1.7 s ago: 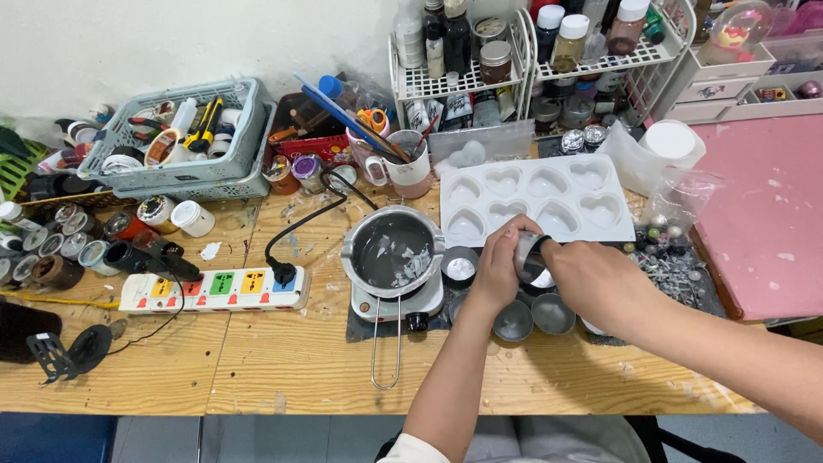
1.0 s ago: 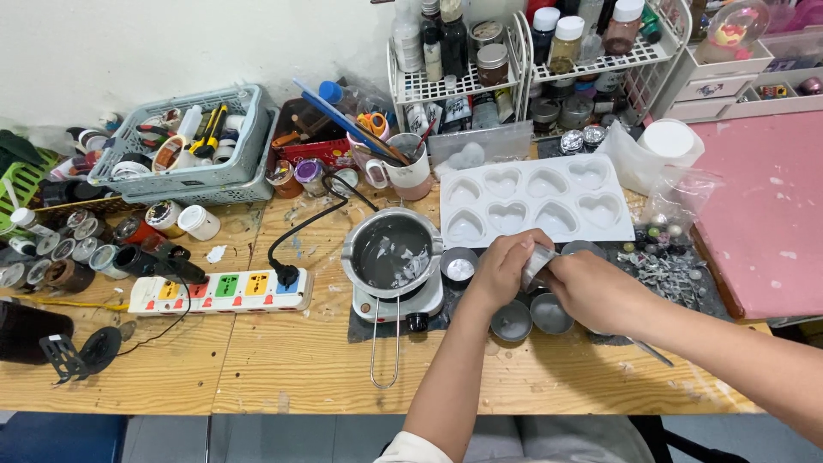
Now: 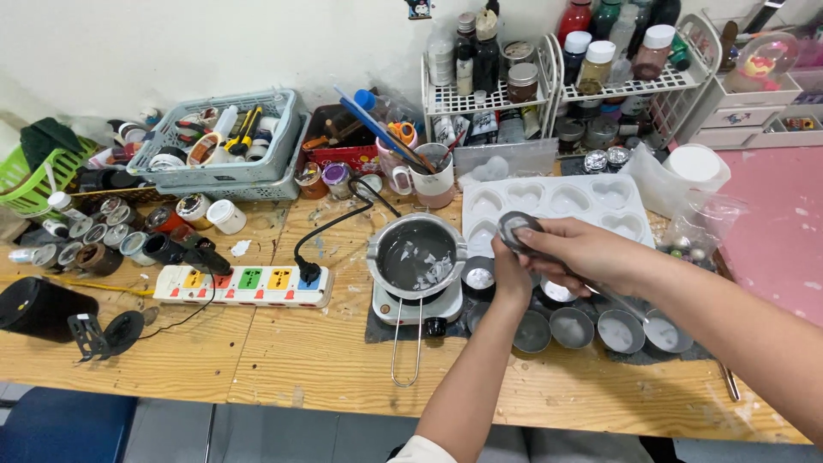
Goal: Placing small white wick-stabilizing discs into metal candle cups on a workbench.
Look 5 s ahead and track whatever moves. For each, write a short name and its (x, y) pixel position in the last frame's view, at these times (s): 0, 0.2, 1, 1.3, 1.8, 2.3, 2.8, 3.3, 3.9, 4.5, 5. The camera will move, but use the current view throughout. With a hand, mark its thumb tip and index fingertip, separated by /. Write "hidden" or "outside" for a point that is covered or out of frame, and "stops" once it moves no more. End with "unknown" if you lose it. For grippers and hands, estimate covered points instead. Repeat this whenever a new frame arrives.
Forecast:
small metal candle cup: (518, 234) (550, 231) (555, 230) (543, 244) (542, 257) (548, 266) (551, 268) (526, 249) (544, 234) (535, 240) (531, 255)
metal spoon: (585, 280) (448, 233) (453, 240) (551, 223) (555, 256) (600, 299) (651, 348) (606, 296) (435, 237) (551, 246) (541, 254)
left hand: (498, 230)/(527, 228) (499, 228)/(524, 219) (515, 232)/(529, 218) (510, 228)/(546, 229) (521, 229)/(554, 251) (532, 241)/(557, 261) (534, 236)/(560, 261) (494, 235)/(531, 237) (508, 242)/(528, 226) (503, 230)/(540, 223) (504, 228)/(543, 249)
right hand: (521, 233)/(527, 265) (442, 242)/(464, 238) (447, 256)/(474, 236) (551, 238)/(556, 223) (588, 273)/(586, 264) (571, 280)/(575, 279) (560, 284)/(569, 288) (540, 262)/(549, 287) (426, 256)/(458, 229) (560, 254)/(572, 242) (582, 276)/(578, 261)

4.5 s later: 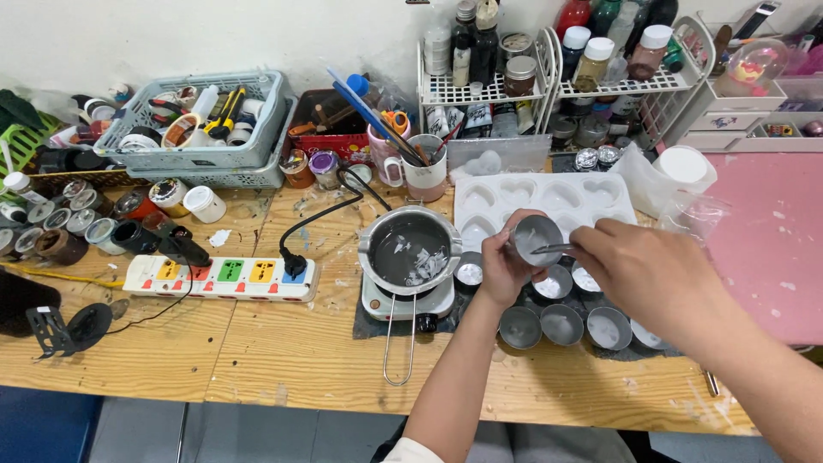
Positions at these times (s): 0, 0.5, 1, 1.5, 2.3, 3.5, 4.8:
small metal candle cup: (536, 240) (531, 256) (538, 270) (542, 275) (516, 246) (542, 254) hidden
metal spoon: (558, 248) (542, 255) (547, 269) (565, 279) (598, 299) (586, 250) (647, 274)
left hand: (504, 229)/(541, 223) (504, 228)/(542, 250) (520, 233)/(551, 264) (532, 243)/(556, 267) (484, 231)/(517, 236) (510, 221)/(563, 233) (578, 293)/(578, 281)
right hand: (568, 256)/(579, 244) (583, 278)/(580, 263) (578, 291)/(577, 280) (578, 299)/(571, 293) (536, 257)/(542, 287) (565, 261)/(574, 239) (643, 280)/(658, 261)

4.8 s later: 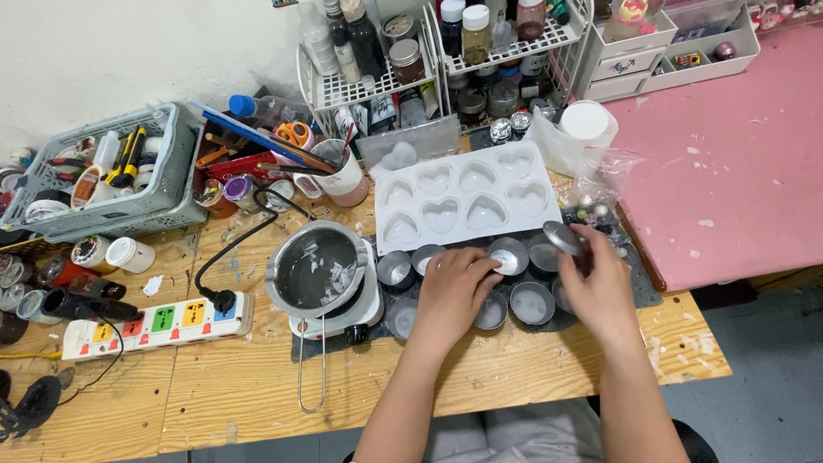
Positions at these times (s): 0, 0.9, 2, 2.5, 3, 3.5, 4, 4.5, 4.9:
metal spoon: (567, 243) (649, 268) hidden (676, 287) stops
small clear plastic bag: (602, 175) (602, 175) (585, 188) (511, 265) (507, 272) (525, 258) (510, 247) (519, 238) (509, 242)
left hand: (497, 280)/(495, 266) (570, 329)/(571, 307) (550, 275)/(556, 262) (501, 257)/(514, 259) (523, 265)/(509, 275) (552, 301)/(521, 221) (530, 265)/(510, 213) (538, 257)/(520, 207) (528, 261)/(511, 206)
right hand: (563, 250)/(576, 227) (634, 292)/(647, 273) (600, 187)/(602, 186) (517, 290)/(520, 266) (517, 295)/(521, 283) (556, 259)/(558, 260) (554, 203)/(563, 197) (549, 198)/(540, 186) (548, 200)/(555, 188)

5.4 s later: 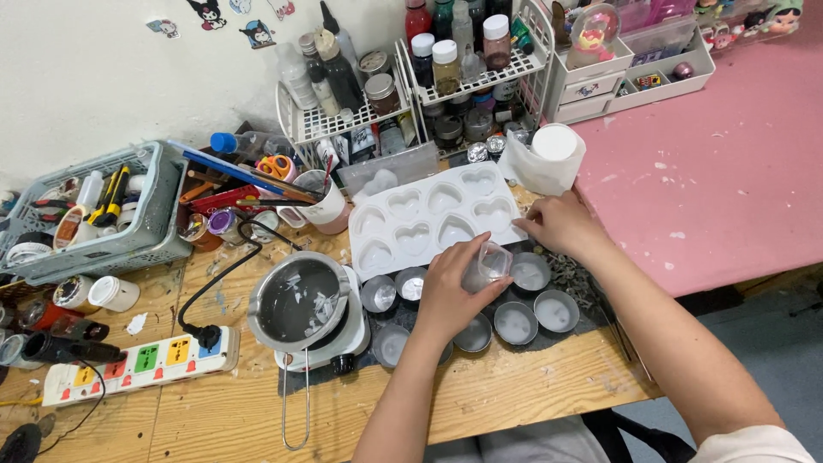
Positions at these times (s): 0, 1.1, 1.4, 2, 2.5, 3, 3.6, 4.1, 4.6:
right hand: (517, 220)/(532, 215) (519, 239)/(517, 229) (555, 233)/(562, 223) (537, 253)/(535, 233) (556, 255)/(559, 245) (558, 262)/(553, 256) (557, 261)/(554, 248) (568, 247)/(566, 239) (527, 271)/(514, 256)

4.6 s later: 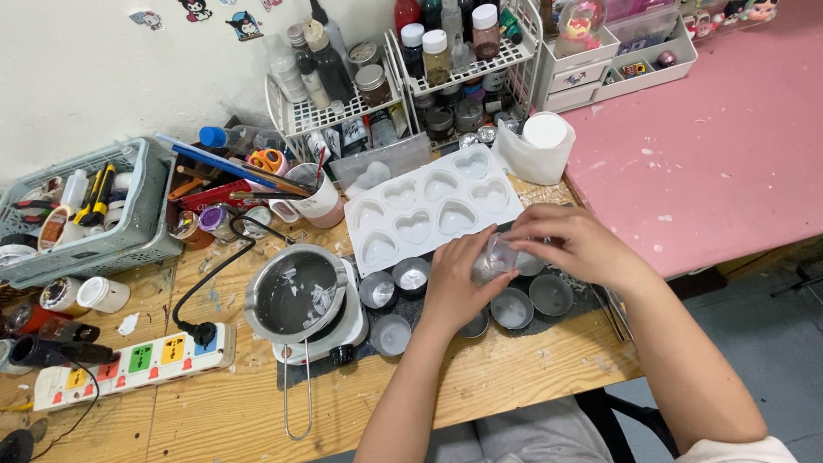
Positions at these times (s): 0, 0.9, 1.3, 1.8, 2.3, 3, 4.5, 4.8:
right hand: (520, 256)/(506, 243) (559, 215)/(566, 202) (515, 259)/(509, 239) (548, 209)/(548, 198) (542, 231)/(538, 215) (508, 252)/(502, 238) (553, 224)/(558, 213) (553, 239)/(551, 231)

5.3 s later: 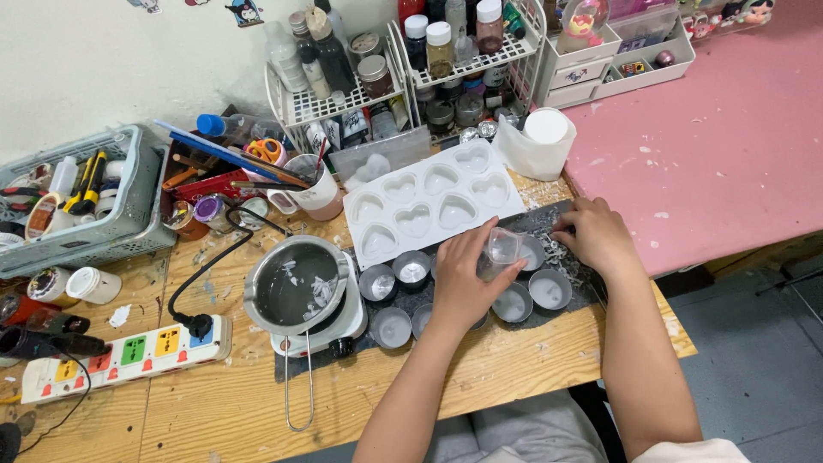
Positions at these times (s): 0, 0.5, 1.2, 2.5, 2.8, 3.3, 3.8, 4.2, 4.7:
left hand: (524, 267)/(496, 219) (527, 268)/(498, 218) (528, 268)/(500, 219) (531, 270)/(505, 219) (530, 271)/(504, 220) (531, 271)/(503, 221) (533, 274)/(504, 220) (515, 265)/(489, 213) (490, 245)/(490, 235)
right hand: (556, 241)/(560, 231) (550, 215)/(552, 203) (575, 235)/(575, 225) (584, 246)/(585, 231) (575, 249)/(580, 241) (576, 249)/(581, 239) (537, 243)/(545, 225) (510, 262)/(508, 232) (521, 243)/(517, 229)

